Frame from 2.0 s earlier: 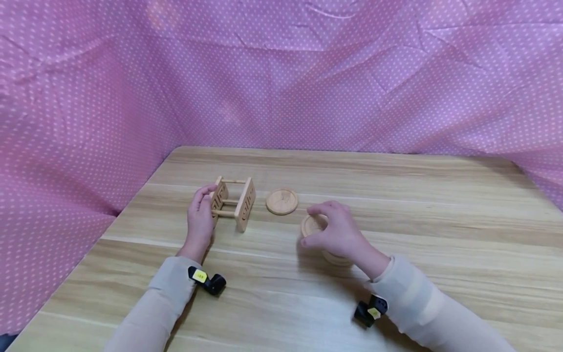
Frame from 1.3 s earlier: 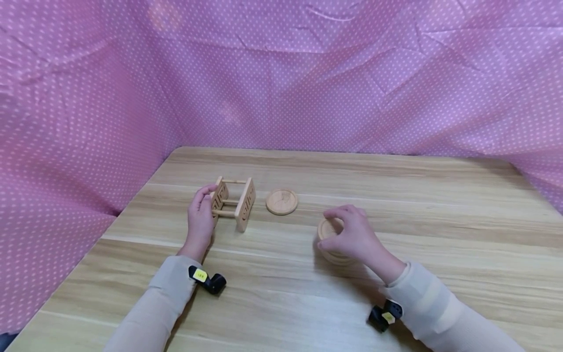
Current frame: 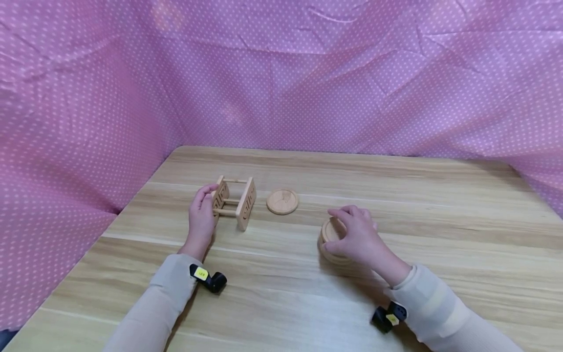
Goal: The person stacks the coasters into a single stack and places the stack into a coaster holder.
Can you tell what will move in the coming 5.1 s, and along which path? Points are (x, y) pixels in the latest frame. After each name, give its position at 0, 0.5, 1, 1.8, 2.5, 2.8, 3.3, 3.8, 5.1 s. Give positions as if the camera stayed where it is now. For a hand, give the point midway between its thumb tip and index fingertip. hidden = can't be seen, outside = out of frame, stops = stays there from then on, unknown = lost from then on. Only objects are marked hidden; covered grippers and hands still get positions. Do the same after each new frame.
right hand: (322, 228) (316, 212) (296, 204) (280, 207) (282, 200) (279, 201) (276, 200) (275, 199) (280, 194)

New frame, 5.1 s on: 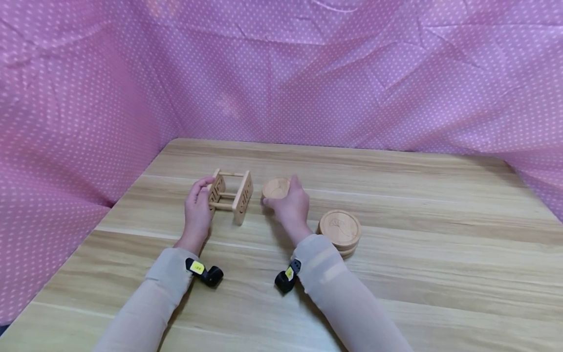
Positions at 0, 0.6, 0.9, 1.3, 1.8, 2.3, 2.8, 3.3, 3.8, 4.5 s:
round wooden coaster: (278, 190) (281, 178) (285, 179) (292, 185) (310, 199) (334, 212) (345, 216) (344, 218) (339, 226) (339, 225)
left hand: (207, 183) (207, 184) (206, 184) (206, 185) (206, 184) (207, 183) (208, 181) (209, 182) (206, 183) (264, 190)
right hand: (277, 187) (279, 180) (286, 178) (291, 183) (308, 197) (333, 210) (344, 213) (343, 217) (337, 224) (348, 224)

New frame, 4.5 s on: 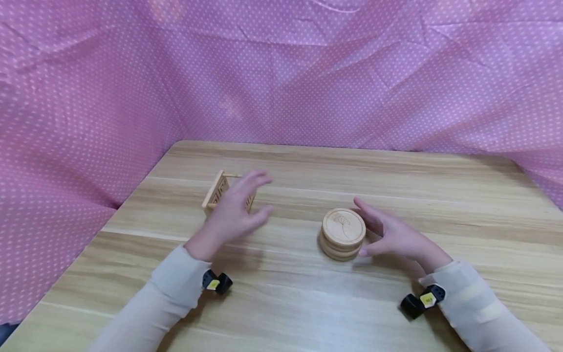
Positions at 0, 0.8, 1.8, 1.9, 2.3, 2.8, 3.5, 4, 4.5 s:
left hand: (268, 192) (330, 222) (338, 228) (337, 228) (335, 228) (331, 228) (327, 228) (327, 232) (324, 237)
right hand: (353, 225) (346, 231) (338, 237) (338, 237) (338, 236) (337, 236) (336, 234) stops

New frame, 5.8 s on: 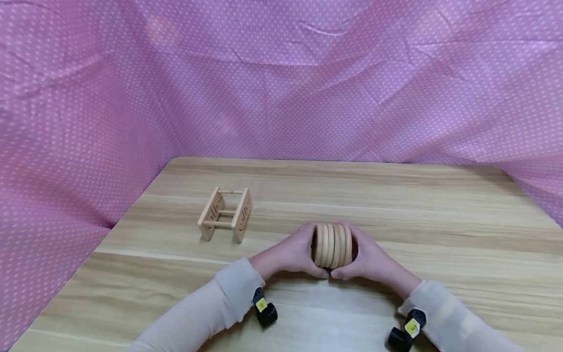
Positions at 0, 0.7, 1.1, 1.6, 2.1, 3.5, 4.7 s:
stack of round wooden coasters: (333, 245) (319, 240) (307, 233) (287, 222) (258, 209) (223, 191) (222, 198)
left hand: (322, 252) (310, 247) (299, 241) (280, 230) (256, 217) (221, 197) (217, 197)
right hand: (327, 247) (315, 243) (304, 235) (284, 226) (255, 215) (220, 194) (224, 196)

